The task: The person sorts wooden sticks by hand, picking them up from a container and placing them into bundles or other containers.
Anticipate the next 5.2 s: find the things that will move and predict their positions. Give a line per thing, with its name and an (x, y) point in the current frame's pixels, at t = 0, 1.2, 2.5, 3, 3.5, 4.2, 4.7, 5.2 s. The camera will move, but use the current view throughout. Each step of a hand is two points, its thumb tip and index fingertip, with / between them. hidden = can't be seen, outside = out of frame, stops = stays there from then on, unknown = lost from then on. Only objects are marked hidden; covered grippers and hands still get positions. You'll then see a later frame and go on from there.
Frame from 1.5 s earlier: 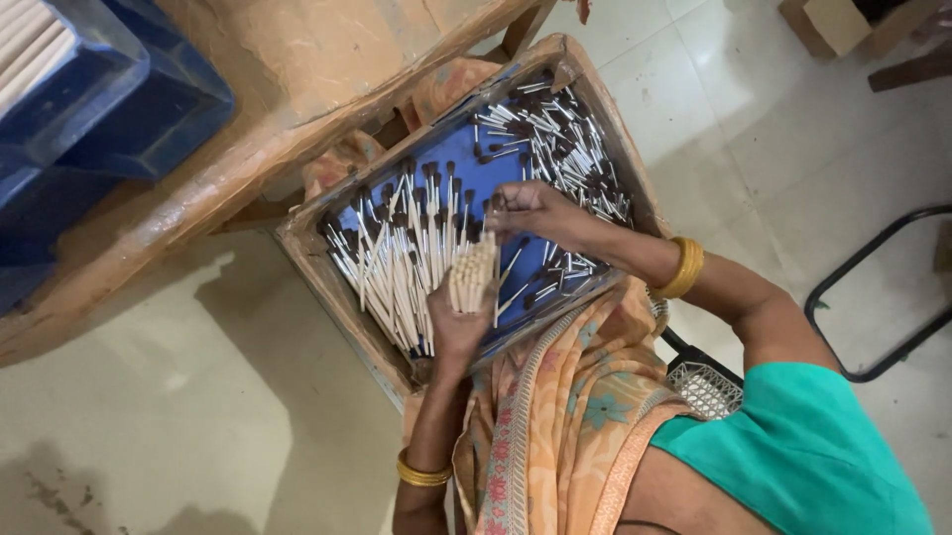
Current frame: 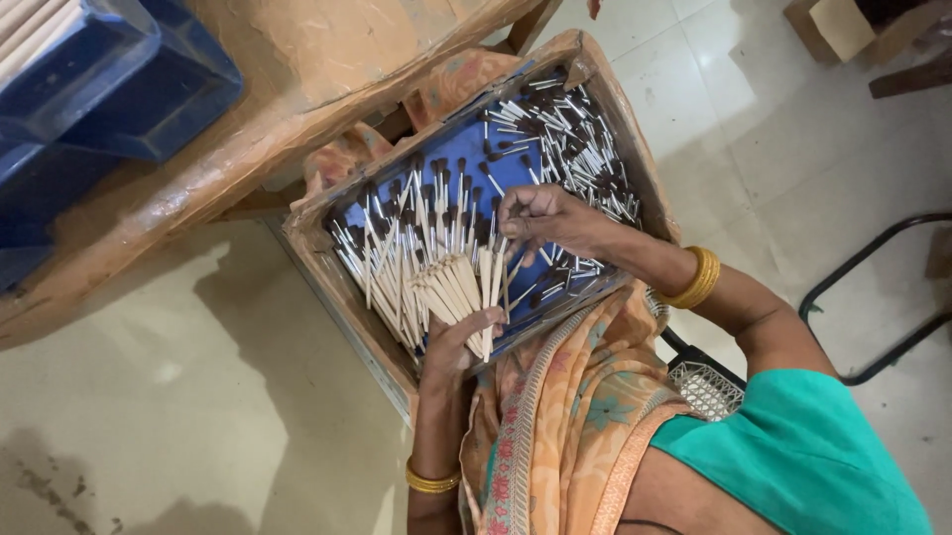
bundle of wooden sticks: (451, 294) (439, 282) (495, 284) (437, 307) (441, 275) (433, 296) (417, 287) (437, 276)
left hand: (492, 312)/(488, 295) (480, 286)/(473, 275) (498, 276)/(485, 262) (469, 313)/(442, 300) (477, 276)/(477, 260) (470, 300)/(427, 301) (462, 293)/(433, 278) (477, 280)/(476, 265)
right hand: (509, 225)/(505, 225) (504, 211)/(495, 207) (489, 220)/(487, 212) (498, 147)/(477, 134) (501, 193)/(493, 194) (519, 156)/(514, 137) (520, 132)/(510, 121) (506, 196)/(501, 199)

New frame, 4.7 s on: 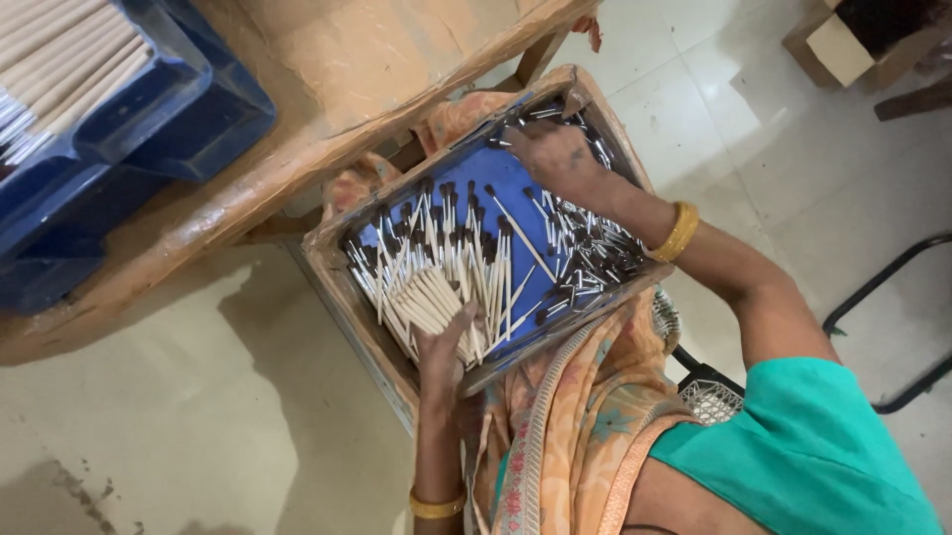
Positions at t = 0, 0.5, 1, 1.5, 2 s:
bundle of wooden sticks: (430, 302) (449, 289) (480, 299) (453, 289) (453, 288)
left hand: (473, 307)/(445, 293) (488, 293)/(487, 279) (495, 301)/(484, 289) (488, 290)/(475, 275) (490, 291)/(487, 281)
right hand: (528, 153)/(518, 143) (515, 213)/(510, 216) (500, 221)/(505, 215) (499, 217)/(494, 213) (518, 212)/(510, 217)

